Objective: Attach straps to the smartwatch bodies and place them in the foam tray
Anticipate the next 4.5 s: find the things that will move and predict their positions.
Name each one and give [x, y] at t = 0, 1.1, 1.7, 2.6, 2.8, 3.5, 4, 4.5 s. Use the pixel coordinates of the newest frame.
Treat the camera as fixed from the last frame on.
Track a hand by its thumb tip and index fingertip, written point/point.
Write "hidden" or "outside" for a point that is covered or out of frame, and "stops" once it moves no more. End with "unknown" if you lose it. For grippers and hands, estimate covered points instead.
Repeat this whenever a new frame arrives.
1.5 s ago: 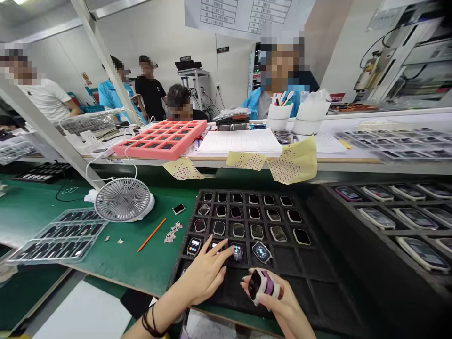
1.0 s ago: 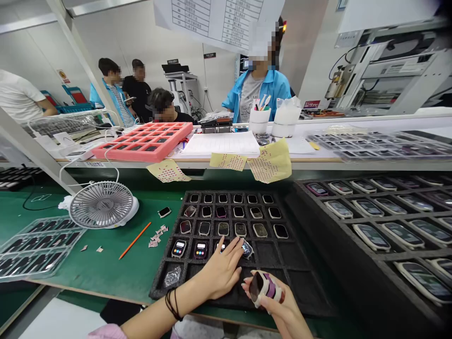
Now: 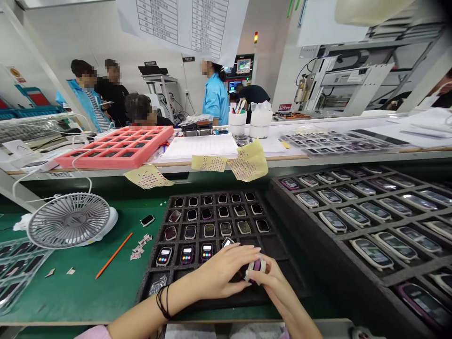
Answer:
orange pry stick: [114, 255] [114, 255] [114, 255] [114, 255] [116, 252] [120, 253] [158, 262] [157, 264]
silver smartwatch body: [164, 256] [164, 256] [164, 256] [164, 256] [164, 256] [156, 261] [161, 253] [156, 258]
purple smartwatch body: [258, 266] [257, 270] [255, 261] [252, 250] stops
silver smartwatch body with yellow tab: [267, 267] [263, 272] [263, 238] [271, 248] [270, 248] [263, 249] stops
white smartwatch body: [249, 270] [247, 276] [250, 246] [174, 287] stops
left hand: [249, 287]/[261, 258] [253, 287]/[263, 266] [254, 260]/[256, 239] [141, 272]/[149, 255] [115, 255]/[118, 247] [115, 260]/[123, 261] [149, 268]/[160, 281] [146, 270]/[158, 285]
right hand: [246, 272]/[245, 261] [251, 274]/[243, 260] [263, 230]/[256, 231] [273, 241]/[274, 236] [239, 244]/[240, 238] [152, 260]/[154, 259] [157, 239]/[160, 244] [151, 242]/[161, 252]

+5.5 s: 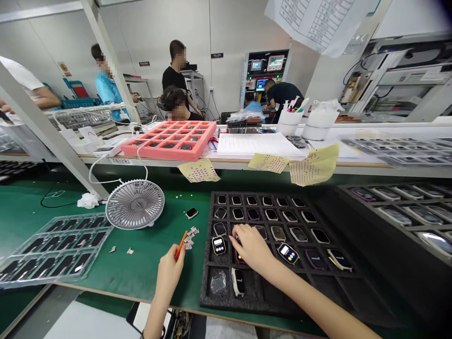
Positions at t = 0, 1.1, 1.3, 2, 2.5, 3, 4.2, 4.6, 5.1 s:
orange pry stick: [181, 245] [240, 254] [241, 253] [244, 255] [226, 248] [186, 241] [265, 259] [270, 262] [258, 251]
purple smartwatch body: [239, 254] [249, 247] [250, 248] [251, 249] [241, 249] [242, 253] [246, 251] stops
purple smartwatch body: [263, 253] [263, 253] [263, 253] [263, 253] [263, 253] hidden [274, 254] stops
left hand: [185, 246]/[179, 259] [239, 257]/[242, 272] [239, 256]/[242, 272] [241, 259]/[246, 275] [236, 249]/[231, 261] [192, 240]/[186, 254] [263, 260]/[264, 278] [269, 264]/[268, 281] [262, 254]/[260, 271]
right hand: [232, 238]/[231, 241] [244, 233]/[241, 236] [245, 233]/[244, 238] [244, 234]/[245, 242] [238, 241]/[237, 236] [245, 246]/[240, 245] [270, 238]/[266, 245] [270, 242]/[264, 242] [269, 240]/[267, 248]

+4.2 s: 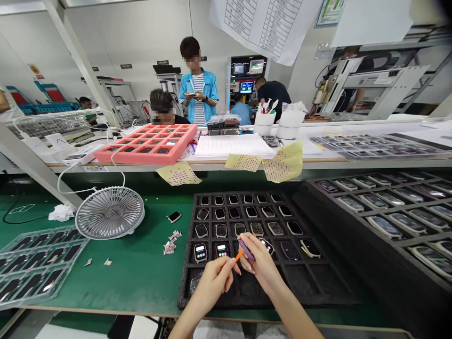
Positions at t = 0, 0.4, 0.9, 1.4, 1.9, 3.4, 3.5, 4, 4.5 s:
orange pry stick: [238, 256] [241, 258] [231, 249] [209, 256] [172, 244] [247, 257] [246, 258] [225, 252] [180, 239]
silver smartwatch body: [266, 246] [266, 246] [266, 246] [266, 246] [266, 246] [251, 252] [250, 254] [247, 247] [261, 250]
left hand: [235, 258]/[238, 275] [239, 260]/[241, 277] [233, 252]/[234, 268] [215, 253]/[212, 265] [179, 242]/[175, 253] [244, 259]/[247, 278] [245, 260]/[247, 278] [231, 248]/[227, 262] [183, 246]/[183, 251]
right hand: [241, 235]/[240, 243] [241, 240]/[238, 240] [240, 238]/[241, 245] [241, 235]/[243, 237] [239, 241]/[237, 245] [246, 237]/[240, 235] [245, 239]/[239, 235] [252, 232]/[253, 231] [262, 240]/[259, 244]

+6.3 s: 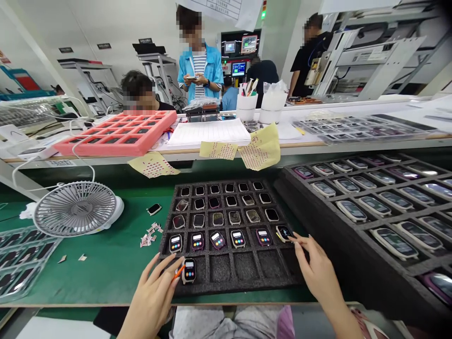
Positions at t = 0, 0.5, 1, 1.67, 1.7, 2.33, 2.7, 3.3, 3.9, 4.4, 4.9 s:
orange pry stick: [178, 273] [168, 271] [168, 269] [161, 276] [161, 276] [217, 270] [216, 260] [220, 257] [221, 258] [217, 255] [207, 250]
silver smartwatch body with yellow tab: [285, 233] [282, 233] [283, 232] [278, 232] [278, 232] [237, 250] [221, 253] [225, 251] stops
left hand: [176, 279]/[186, 264] [168, 281]/[177, 264] [167, 282]/[175, 265] [158, 290]/[170, 268] [159, 290]/[171, 269] [209, 276]/[217, 286] [214, 264]/[216, 283] [218, 260]/[220, 279] [217, 260]/[220, 280] [217, 258]/[218, 276] [211, 245]/[211, 255]
right hand: [294, 244]/[292, 243] [286, 242]/[280, 236] [293, 233]/[286, 230] [283, 222]/[279, 225] [282, 222]/[279, 225] [239, 233]/[234, 231] [218, 237]/[219, 240] [221, 236]/[220, 239] [225, 236]/[219, 237] [222, 240]/[215, 235] [227, 235]/[228, 228]

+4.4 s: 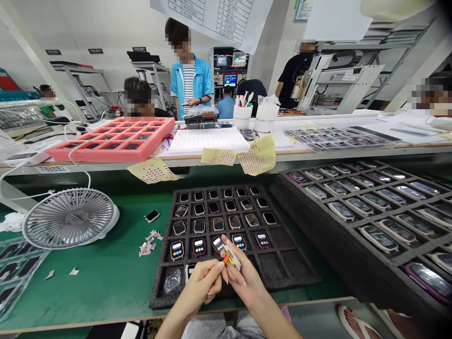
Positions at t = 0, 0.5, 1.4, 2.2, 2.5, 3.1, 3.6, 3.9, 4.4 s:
orange pry stick: [225, 260] [214, 256] [147, 247] [238, 254] [238, 252] [224, 256] [146, 243] [149, 253] [167, 268]
purple smartwatch body: [262, 240] [262, 240] [262, 240] [245, 245] [245, 246] [238, 252] [260, 239] [256, 243] [256, 243]
silver smartwatch body with yellow tab: [232, 256] [233, 255] [281, 235] [281, 239] stops
white smartwatch body: [190, 272] [190, 272] [190, 272] [190, 272] [190, 272] [190, 272] [190, 272] [190, 272] [179, 278]
left hand: [226, 262]/[226, 282] [219, 250]/[218, 261] [155, 242]/[157, 249] [237, 256]/[240, 271] [237, 254]/[239, 271] [236, 252]/[234, 267] [153, 241]/[152, 251] [155, 250]/[156, 251] [165, 273]/[172, 284]
right hand: [230, 244]/[221, 240] [234, 239]/[233, 233] [269, 230]/[270, 233] [245, 235]/[239, 232] [240, 233]/[240, 237] [233, 238]/[232, 242] [258, 228]/[259, 231] [210, 263]/[215, 269] [179, 276]/[180, 266]

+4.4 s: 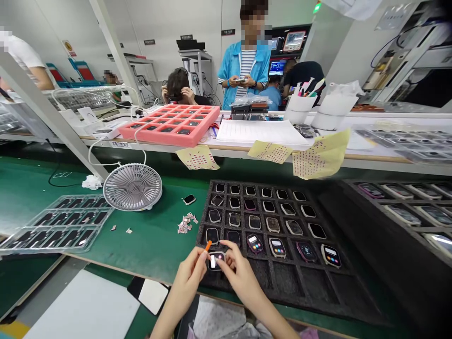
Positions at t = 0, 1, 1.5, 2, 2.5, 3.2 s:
orange pry stick: [207, 248] [242, 259] [245, 261] [237, 250] [182, 226] [161, 215]
white smartwatch body: [216, 260] [250, 253] [253, 256] [250, 256] [237, 254] [229, 262]
left hand: [207, 252]/[210, 263] [239, 260]/[242, 279] [244, 262]/[245, 283] [242, 254]/[242, 274] [191, 225]/[183, 238] [167, 217]/[164, 214]
right hand: [217, 258]/[217, 249] [246, 238]/[245, 242] [249, 239]/[245, 245] [249, 241]/[244, 243] [239, 250]/[235, 245] [265, 289]/[262, 283]

